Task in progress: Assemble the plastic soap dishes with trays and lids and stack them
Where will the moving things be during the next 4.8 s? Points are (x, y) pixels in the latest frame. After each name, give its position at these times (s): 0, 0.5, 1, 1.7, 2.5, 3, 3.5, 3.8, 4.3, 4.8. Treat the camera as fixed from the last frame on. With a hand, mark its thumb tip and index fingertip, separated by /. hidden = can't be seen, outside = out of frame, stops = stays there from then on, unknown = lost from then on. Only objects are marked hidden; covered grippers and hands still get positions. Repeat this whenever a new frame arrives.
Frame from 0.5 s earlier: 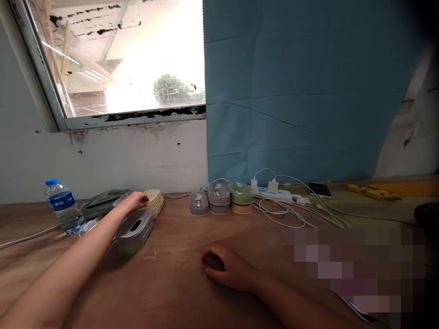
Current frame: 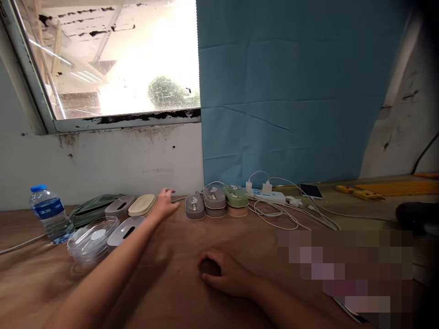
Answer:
clear plastic lid: (195, 201) (187, 206) (191, 276) (170, 252) (177, 240) (167, 214) (167, 216) (167, 217) (165, 216) (162, 221)
gray slotted soap dish: (195, 208) (187, 213) (191, 290) (196, 289) (194, 286) (192, 287) (193, 286) stops
left hand: (176, 204)/(174, 193) (196, 219)/(178, 206) outside/(179, 261) (162, 246)/(162, 243) (173, 253)/(176, 254) (167, 220)/(169, 221) (167, 223)/(170, 219) (164, 223)/(168, 217) (163, 223)/(168, 219) (169, 236)/(173, 228)
right hand: (208, 278)/(200, 268) (209, 273)/(199, 263) (210, 290)/(200, 247) (212, 309)/(204, 244) (208, 309)/(199, 268) (209, 312)/(199, 270) (213, 321)/(199, 268) (215, 325)/(198, 269) (214, 323)/(197, 267) (213, 321)/(198, 264)

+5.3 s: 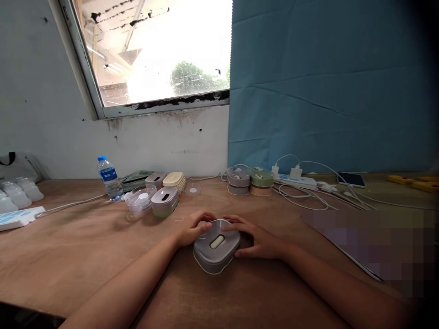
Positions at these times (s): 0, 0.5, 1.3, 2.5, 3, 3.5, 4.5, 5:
clear plastic lid: (193, 189) (193, 189) (193, 189) (202, 188) (218, 183) (217, 188) (209, 188) (210, 188)
gray slotted soap dish: (217, 244) (221, 220) (230, 205) (194, 216) (196, 186) stops
cream soap dish tray: (217, 242) (222, 221) (214, 228) (166, 255) (166, 255) (166, 255) (167, 246) (193, 210)
left hand: (212, 223)/(217, 219) (215, 245)/(212, 206) (205, 247)/(206, 209) (184, 231)/(195, 226) (202, 192)/(203, 195) (204, 192)/(202, 190) (150, 264)/(159, 265) (191, 220)/(195, 221)
right hand: (238, 258)/(224, 231) (234, 231)/(232, 222) (242, 215)/(240, 208) (209, 194)/(208, 194) (223, 196)/(222, 196) (222, 199)/(220, 199) (213, 193)/(212, 190) (227, 199)/(223, 197)

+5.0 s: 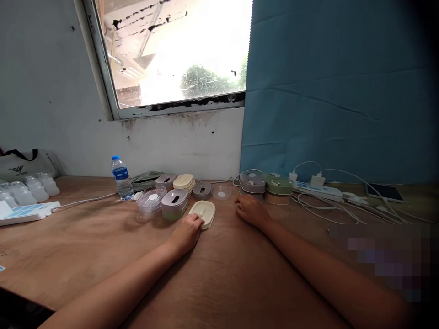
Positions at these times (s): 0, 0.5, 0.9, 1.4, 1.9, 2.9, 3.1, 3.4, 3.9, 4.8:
clear plastic lid: (222, 192) (222, 192) (221, 192) (219, 177) (220, 165) (199, 209) stops
cream soap dish tray: (202, 215) (198, 209) (203, 214) (221, 208) (221, 189) stops
clear plastic lid: (252, 176) (250, 178) (253, 177) (253, 177) (253, 177) (253, 177) (251, 177) (251, 176) (247, 177) (243, 233)
gray slotted soap dish: (252, 185) (248, 184) (253, 184) (253, 184) (253, 184) (253, 184) (250, 184) (250, 183) (247, 185) (245, 245)
left hand: (202, 225)/(206, 227) (199, 219)/(202, 218) (204, 224)/(207, 224) (224, 216)/(229, 216) (227, 196)/(231, 196) (175, 214)/(179, 201) (175, 214)/(181, 203) (176, 214)/(180, 199) (220, 228)/(222, 211) (240, 253)/(234, 226)
right hand: (240, 206)/(236, 204) (244, 190)/(243, 178) (226, 197)/(222, 191) (225, 183)/(222, 184) (231, 170)/(227, 170) (229, 197)/(227, 187) (245, 186)/(252, 175) (245, 184)/(251, 178) (248, 189)/(255, 182) (267, 263)/(254, 220)

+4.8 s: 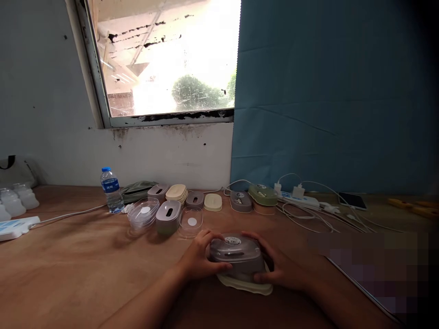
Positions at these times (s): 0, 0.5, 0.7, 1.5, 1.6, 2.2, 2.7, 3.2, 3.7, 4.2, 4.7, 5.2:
clear plastic lid: (235, 247) (243, 233) (251, 226) (254, 226) (252, 227) (253, 228) (253, 228) (253, 228) (251, 236) (209, 244) (210, 260) (203, 213)
gray slotted soap dish: (237, 260) (243, 242) (251, 234) (254, 234) (252, 235) (252, 236) (253, 236) (253, 235) (255, 247) (253, 250) (257, 235) (261, 228)
cream soap dish tray: (245, 281) (247, 276) (246, 273) (218, 199) (215, 197) stops
left hand: (232, 271)/(226, 242) (230, 264)/(211, 230) (221, 286)/(231, 273) (221, 210)/(221, 209) (222, 202)/(221, 201) (218, 205)/(218, 206) (216, 209)/(218, 205) (218, 210)/(220, 205) (249, 252)/(255, 222) (209, 226)/(209, 233) (212, 297)/(219, 292) (205, 227)/(211, 228)
right hand: (257, 279)/(245, 234) (258, 249)/(254, 225) (260, 243)/(263, 221) (262, 245)/(269, 230) (262, 247)/(269, 231) (262, 248)/(268, 232) (261, 248)/(268, 231) (261, 248)/(268, 231) (268, 255)/(263, 222) (270, 258)/(259, 233) (276, 242)/(273, 235) (278, 234)/(278, 229)

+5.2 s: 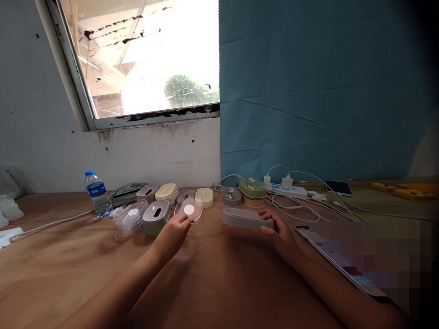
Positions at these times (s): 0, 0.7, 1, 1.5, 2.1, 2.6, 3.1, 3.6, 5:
clear plastic lid: (189, 209) (181, 216) stops
gray slotted soap dish: (247, 219) (244, 220) (244, 221) (231, 246) (152, 204) stops
clear plastic lid: (231, 193) (231, 193) (231, 193) (231, 193) (231, 193) (231, 193) (229, 192) (229, 191) (224, 240)
gray slotted soap dish: (231, 198) (231, 198) (231, 198) (231, 198) (231, 198) (231, 198) (229, 198) (229, 196) (226, 262)
left hand: (190, 223)/(197, 224) (184, 227)/(188, 224) (184, 228)/(187, 224) (218, 270)/(224, 252) (158, 214)/(159, 206) (162, 216)/(163, 208) (181, 225)/(184, 215) (189, 235)/(194, 232) (202, 267)/(204, 229)
right hand: (262, 224)/(263, 220) (260, 227)/(260, 221) (258, 227)/(259, 222) (252, 255)/(244, 236) (246, 239)/(244, 235) (246, 238)/(245, 236) (232, 214)/(229, 201) (222, 199)/(229, 193) (244, 242)/(243, 232)

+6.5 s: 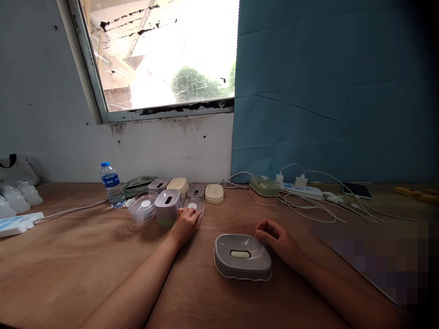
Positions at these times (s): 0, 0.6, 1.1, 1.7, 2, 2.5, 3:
gray slotted soap dish: (241, 257) (240, 251) (239, 250) (255, 213) (251, 207) (246, 199) (242, 199)
cream soap dish tray: (240, 255) (239, 249) (237, 248) (233, 254) (232, 254) (235, 263) (202, 169)
left hand: (198, 217)/(203, 211) (222, 257)/(223, 220) (223, 279)/(218, 217) (215, 279)/(222, 252) (208, 263)/(217, 260) (226, 289)/(232, 284) (206, 172)/(201, 174)
right hand: (256, 230)/(257, 232) (261, 281)/(239, 243) (257, 280)/(236, 246) (256, 234)/(251, 222) unknown

